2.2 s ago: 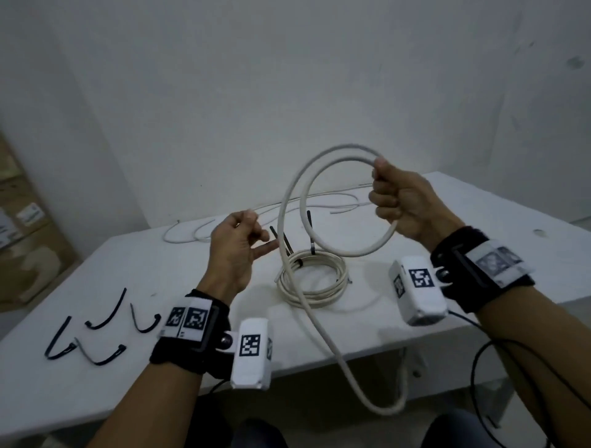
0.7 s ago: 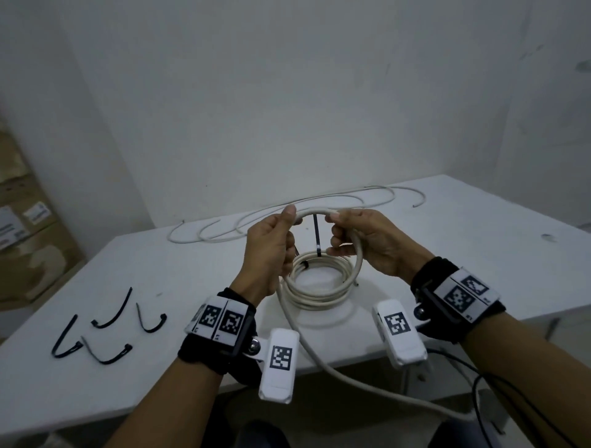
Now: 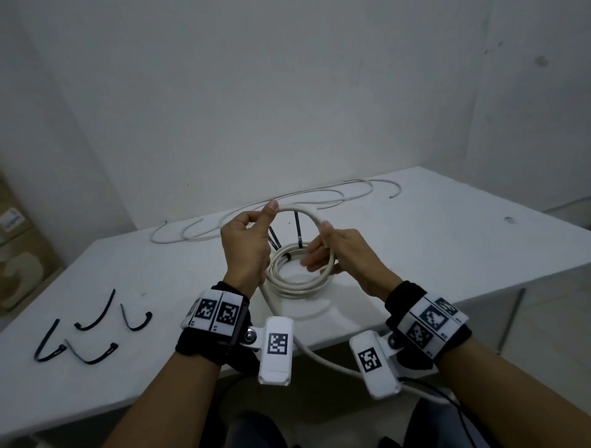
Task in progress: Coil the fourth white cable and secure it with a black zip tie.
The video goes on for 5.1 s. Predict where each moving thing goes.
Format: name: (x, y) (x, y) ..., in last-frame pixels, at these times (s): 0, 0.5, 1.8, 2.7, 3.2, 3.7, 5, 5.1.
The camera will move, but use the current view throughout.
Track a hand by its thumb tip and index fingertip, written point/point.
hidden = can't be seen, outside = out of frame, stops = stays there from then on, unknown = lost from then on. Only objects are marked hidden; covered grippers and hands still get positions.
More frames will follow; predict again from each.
thick white cable: (297, 248) (292, 245) (343, 264) (314, 243) (307, 245) (300, 242) (293, 225) (294, 226)
left hand: (275, 198)/(271, 219) (268, 199)/(263, 217) (298, 208)/(298, 232) (301, 191)/(287, 212) (291, 200)/(277, 217) (282, 197)/(267, 215) (311, 182)/(289, 172) (310, 181)/(292, 171)
right hand: (323, 218)/(309, 248) (328, 223)/(323, 239) (472, 310)/(487, 322) (358, 210)/(351, 192) (335, 213)/(331, 210) (329, 214)/(327, 211) (312, 210)/(314, 190) (311, 208)/(314, 191)

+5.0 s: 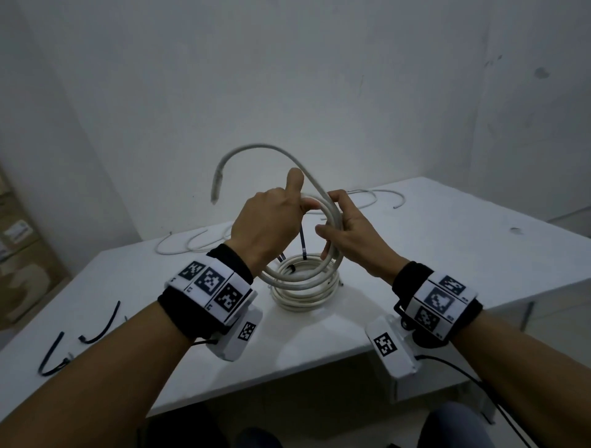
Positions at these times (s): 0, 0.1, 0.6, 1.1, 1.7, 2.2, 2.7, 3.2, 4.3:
thick white cable: (298, 238) (299, 239) (302, 245) (299, 248) (300, 239) (306, 233) (291, 221) (272, 204) (290, 209)
left hand: (316, 195)/(294, 185) (314, 195)/(296, 185) (307, 196)/(290, 208) (316, 207)/(300, 215) (313, 197)/(300, 182) (297, 192)/(285, 195) (278, 179)/(268, 192) (243, 165)/(235, 173) (261, 172)/(253, 186)
right hand: (317, 223)/(319, 203) (316, 221)/(319, 204) (340, 194)/(333, 200) (316, 200)/(301, 206) (321, 187)/(321, 208) (303, 187)/(307, 188) (312, 190)/(317, 176) (299, 235)/(307, 229) (305, 226)/(314, 215)

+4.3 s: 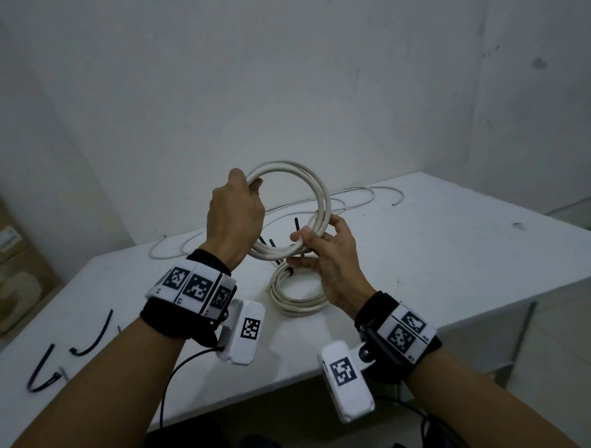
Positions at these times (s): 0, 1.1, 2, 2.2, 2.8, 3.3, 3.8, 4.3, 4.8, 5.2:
thick white cable: (286, 211) (276, 246) (266, 237) (269, 239) (274, 244) (271, 252) (261, 279) (246, 276) (242, 257) (239, 247)
left hand: (254, 173)/(247, 188) (270, 207)/(257, 220) (226, 201)/(238, 216) (232, 200)/(243, 215) (245, 203)/(255, 217) (241, 210)/(252, 227) (214, 240)/(240, 265) (205, 253)/(225, 251) (189, 236)/(208, 243) (189, 242)/(211, 245)
right hand: (302, 228)/(312, 217) (306, 218)/(305, 236) (305, 220)/(295, 234) (317, 209)/(302, 219) (312, 216)/(310, 219) (289, 212)/(296, 225) (283, 230)/(285, 249) (268, 231)/(265, 235) (270, 253)/(284, 244) (263, 263)/(254, 274)

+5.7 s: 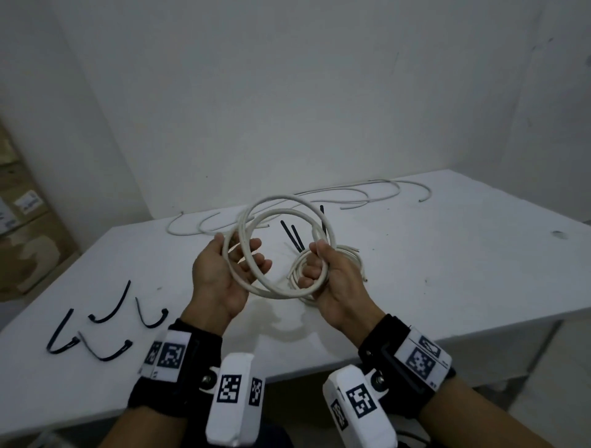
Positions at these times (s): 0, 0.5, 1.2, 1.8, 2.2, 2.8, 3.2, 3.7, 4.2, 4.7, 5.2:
thick white cable: (280, 247) (278, 263) (289, 280) (290, 284) (288, 289) (290, 303) (288, 305) (287, 306) (283, 318) (293, 322) (297, 313)
left hand: (224, 232)/(251, 234) (225, 245)/(253, 254) (235, 253)/(249, 274) (261, 266)/(264, 280) (258, 271)/(264, 287) (254, 278)/(261, 282) (245, 256)/(269, 281) (272, 268)/(270, 278) (275, 271)/(270, 281) (283, 271)/(288, 273) (277, 251)/(280, 271)
right hand: (315, 241)/(312, 249) (310, 251)/(308, 259) (327, 269)/(325, 256) (308, 259)/(314, 266) (318, 270)/(315, 263) (323, 281)/(308, 264) (320, 282)/(309, 266) (311, 278)/(307, 272) (290, 289)/(295, 240) (284, 258)/(288, 248) (289, 247)/(295, 244)

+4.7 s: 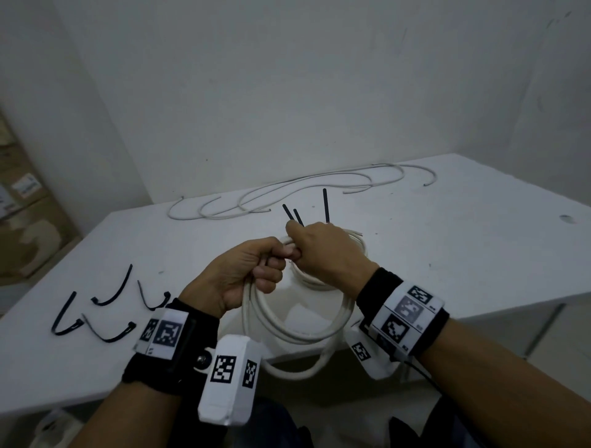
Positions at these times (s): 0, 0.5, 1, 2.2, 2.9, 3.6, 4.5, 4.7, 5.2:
thick white cable: (297, 305) (301, 296) (262, 238) (282, 263) (271, 267) (274, 274) (268, 310) (272, 309) (261, 281)
left hand: (287, 254)/(293, 256) (281, 233)/(284, 253) (219, 205)/(225, 223) (248, 225)/(250, 245) (257, 217)/(253, 237) (259, 225)/(255, 246) (270, 216)/(259, 262) (283, 216)/(270, 264) (236, 238)/(244, 258)
right hand: (288, 241)/(292, 231) (293, 230)/(299, 227) (308, 244)/(325, 252) (336, 228)/(342, 226) (299, 258)/(296, 266) (335, 240)/(306, 253) (270, 247)/(270, 279) (271, 275)/(290, 270) (272, 247)/(291, 238)

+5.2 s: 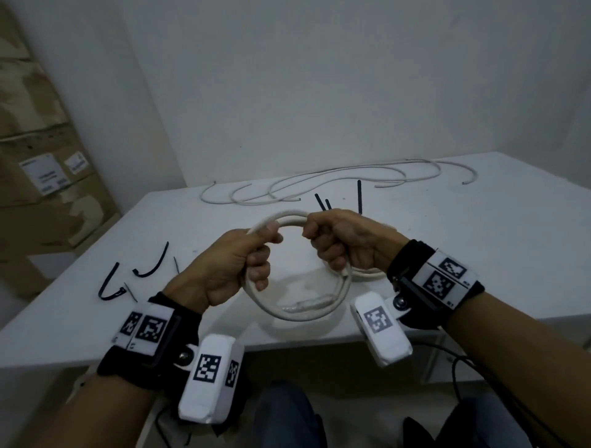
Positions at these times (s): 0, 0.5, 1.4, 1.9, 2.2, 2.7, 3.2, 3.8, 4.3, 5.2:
thick white cable: (296, 265) (230, 275) (132, 287) (253, 257) (318, 260) (345, 252) (345, 258) (353, 259) stops
black zip tie: (176, 266) (172, 275) (167, 284) (262, 255) (359, 225) (438, 190) (455, 206) (478, 198) (478, 207) (474, 211)
left hand: (276, 220)/(281, 241) (201, 208)/(220, 244) (117, 219)/(130, 255) (233, 216)/(249, 226) (311, 217)/(318, 224) (353, 192)/(351, 218) (351, 192)/(360, 204) (373, 192)/(377, 209) (374, 198)/(379, 219) (372, 199)/(385, 202)
right hand: (308, 233)/(329, 225) (240, 242)/(248, 249) (226, 284)/(227, 281) (303, 284)/(300, 278) (336, 258)/(337, 255) (368, 240)/(367, 236) (369, 234)/(371, 230) (380, 193)/(382, 180) (385, 196)/(381, 186) (396, 196)/(387, 192)

